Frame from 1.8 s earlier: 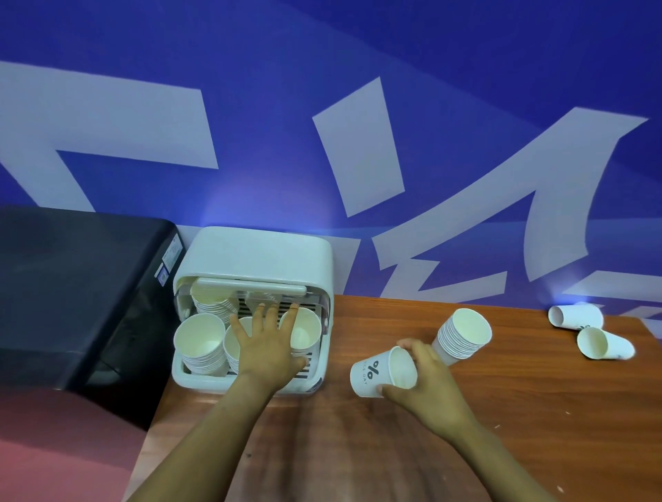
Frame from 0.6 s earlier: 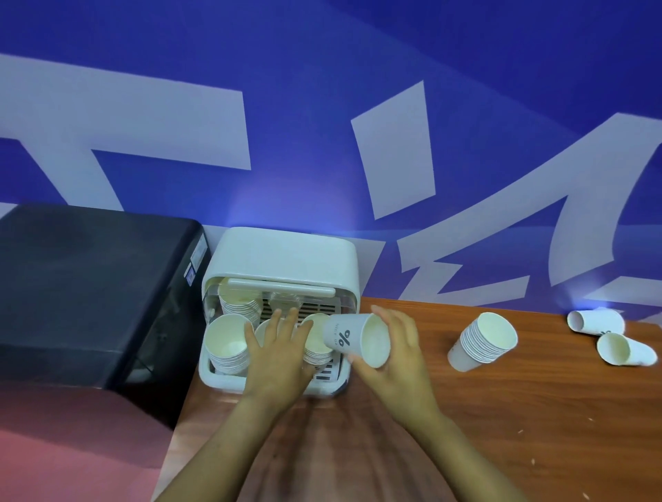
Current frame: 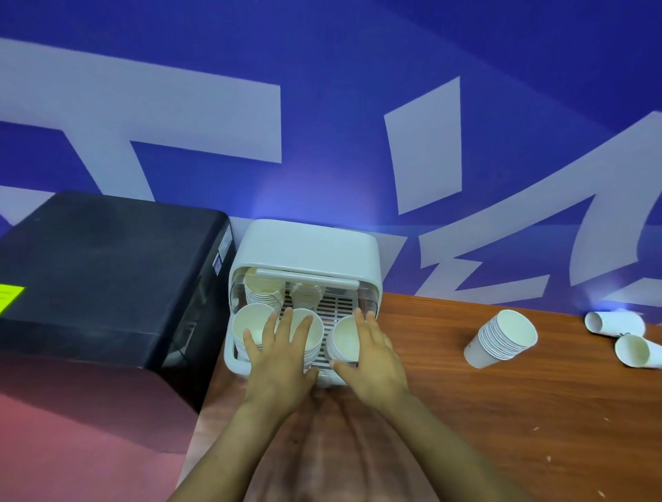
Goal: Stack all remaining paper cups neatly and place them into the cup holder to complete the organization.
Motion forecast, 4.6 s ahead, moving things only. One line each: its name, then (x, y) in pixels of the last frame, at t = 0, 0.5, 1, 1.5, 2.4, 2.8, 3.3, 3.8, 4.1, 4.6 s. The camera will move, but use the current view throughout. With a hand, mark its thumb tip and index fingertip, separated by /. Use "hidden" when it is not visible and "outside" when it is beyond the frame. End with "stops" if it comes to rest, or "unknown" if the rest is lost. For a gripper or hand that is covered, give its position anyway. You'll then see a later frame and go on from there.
white paper cup with % logo: (346, 340) (349, 323) stops
white paper cup with % logo: (615, 323) (615, 323) (615, 323) (615, 323) (615, 323) (622, 331) (636, 341) outside (591, 391) (457, 396)
white paper cup with % logo: (641, 353) (641, 353) (641, 353) (641, 353) (641, 353) (654, 364) outside outside (654, 403) (558, 393)
left hand: (317, 358)/(309, 308) (375, 370)/(373, 326) (580, 446)/(564, 408) (608, 438)/(593, 414) (641, 340)/(630, 310) (628, 343)/(608, 319) (653, 363)/(623, 323) outside (641, 428)/(585, 363) (480, 429)/(451, 372)
right hand: (331, 359)/(357, 306) (412, 387)/(407, 368) (627, 459)/(616, 440) outside outside/(660, 336) outside/(647, 338) outside outside (652, 429)/(655, 364) (555, 420)/(567, 356)

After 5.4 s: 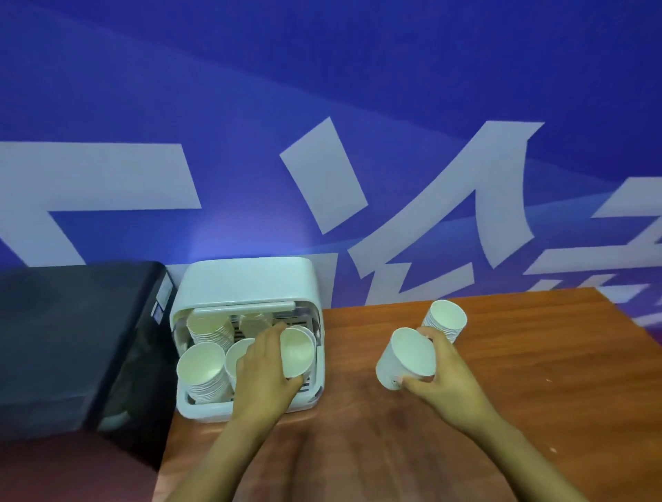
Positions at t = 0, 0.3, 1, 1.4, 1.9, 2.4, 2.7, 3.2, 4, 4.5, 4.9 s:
white paper cup with % logo: (404, 358) (396, 365) (318, 344) (299, 353) (293, 339) (281, 323) stops
stack of white paper cups: (443, 324) (443, 324) (443, 324) (443, 324) (443, 324) (443, 324) (443, 324) (443, 324) (402, 332) (308, 351) (285, 368)
stack of white paper cups: (300, 357) (300, 357) (300, 357) (300, 357) (293, 348) (283, 335) stops
stack of white paper cups: (241, 362) (241, 362) (241, 362) (241, 362) (257, 352) (241, 344) (246, 352) stops
left hand: (298, 373)/(285, 325) (308, 373)/(294, 331) (300, 379)/(281, 322) (267, 385)/(256, 326) (259, 397)/(255, 339) (272, 379)/(270, 338) (357, 373)/(359, 344) (427, 358)/(408, 322) (402, 352)/(393, 320) (307, 373)/(292, 335) (285, 387)/(278, 352)
right hand: (399, 381)/(411, 332) (390, 387)/(403, 338) (309, 370)/(327, 319) (294, 373)/(306, 322) (290, 366)/(301, 319) (298, 360)/(299, 323) (388, 369)/(386, 346) (465, 349)/(471, 315) (402, 354)/(408, 326) (305, 378)/(319, 337) (293, 393)/(301, 355)

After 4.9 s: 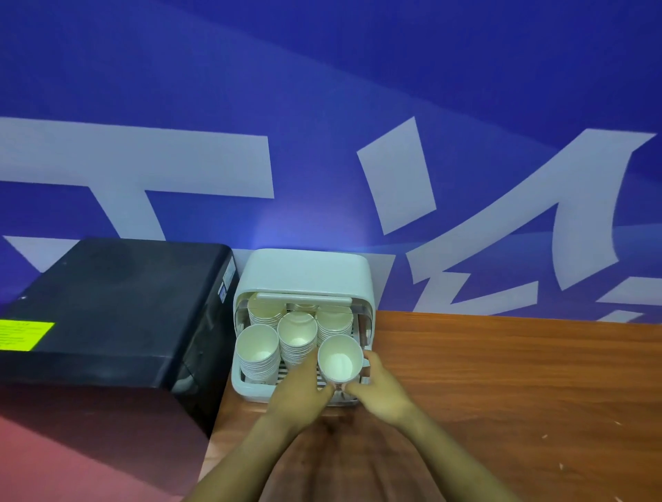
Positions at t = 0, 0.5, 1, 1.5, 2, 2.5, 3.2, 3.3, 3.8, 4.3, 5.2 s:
stack of white paper cups: (339, 362) (335, 361) (327, 360) (327, 360) (336, 350) (332, 330) (338, 332) (338, 332) (338, 332) (338, 332) (333, 337)
stack of white paper cups: (334, 324) (334, 324) (330, 323) (333, 318) (329, 306) stops
stack of white paper cups: (298, 338) (300, 335) (296, 359) (309, 353) (309, 358) (309, 358) (303, 354) (303, 354) (297, 347) (293, 341) (295, 339)
stack of white paper cups: (259, 353) (259, 353) (259, 353) (259, 353) (259, 353) (259, 353) (262, 348) (263, 347) (266, 343) (262, 336) (263, 333)
left hand: (337, 380)/(332, 345) (308, 352)/(309, 317) (308, 372)/(302, 365) (318, 366)/(316, 351) (312, 321)/(312, 319) (312, 325)/(317, 314) (292, 323)/(288, 323) (293, 327)/(289, 320) (258, 360)/(267, 338) (260, 345)/(264, 327) (268, 344)/(271, 339)
right hand: (344, 387)/(353, 352) (343, 361)/(350, 326) (316, 341)/(328, 317) (340, 323)/(338, 324) (330, 347)/(342, 314) (330, 340)/(338, 303) (316, 395)/(304, 369) (316, 392)/(307, 373) (313, 386)/(306, 366) (312, 383)/(298, 364) (352, 347)/(341, 340)

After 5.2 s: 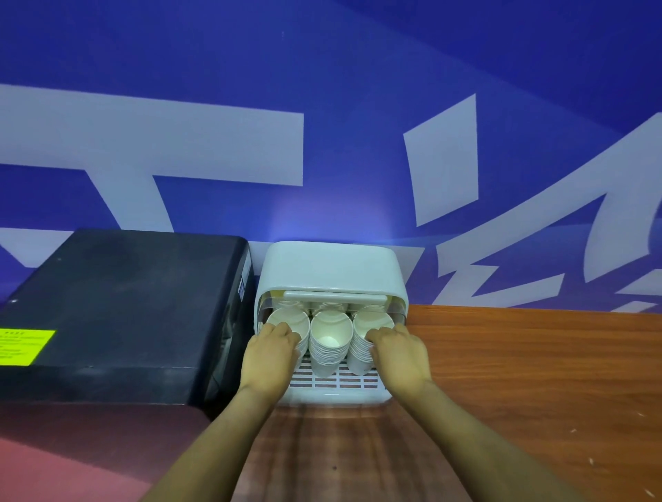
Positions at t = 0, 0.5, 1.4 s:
clear cup holder lid with white handle: (334, 299) (334, 299) (335, 354)
left hand: (294, 346)/(297, 341) (312, 345)/(310, 332) (300, 385)/(313, 369)
right hand: (387, 348)/(373, 340) (372, 329)/(377, 325) (374, 367)/(368, 352)

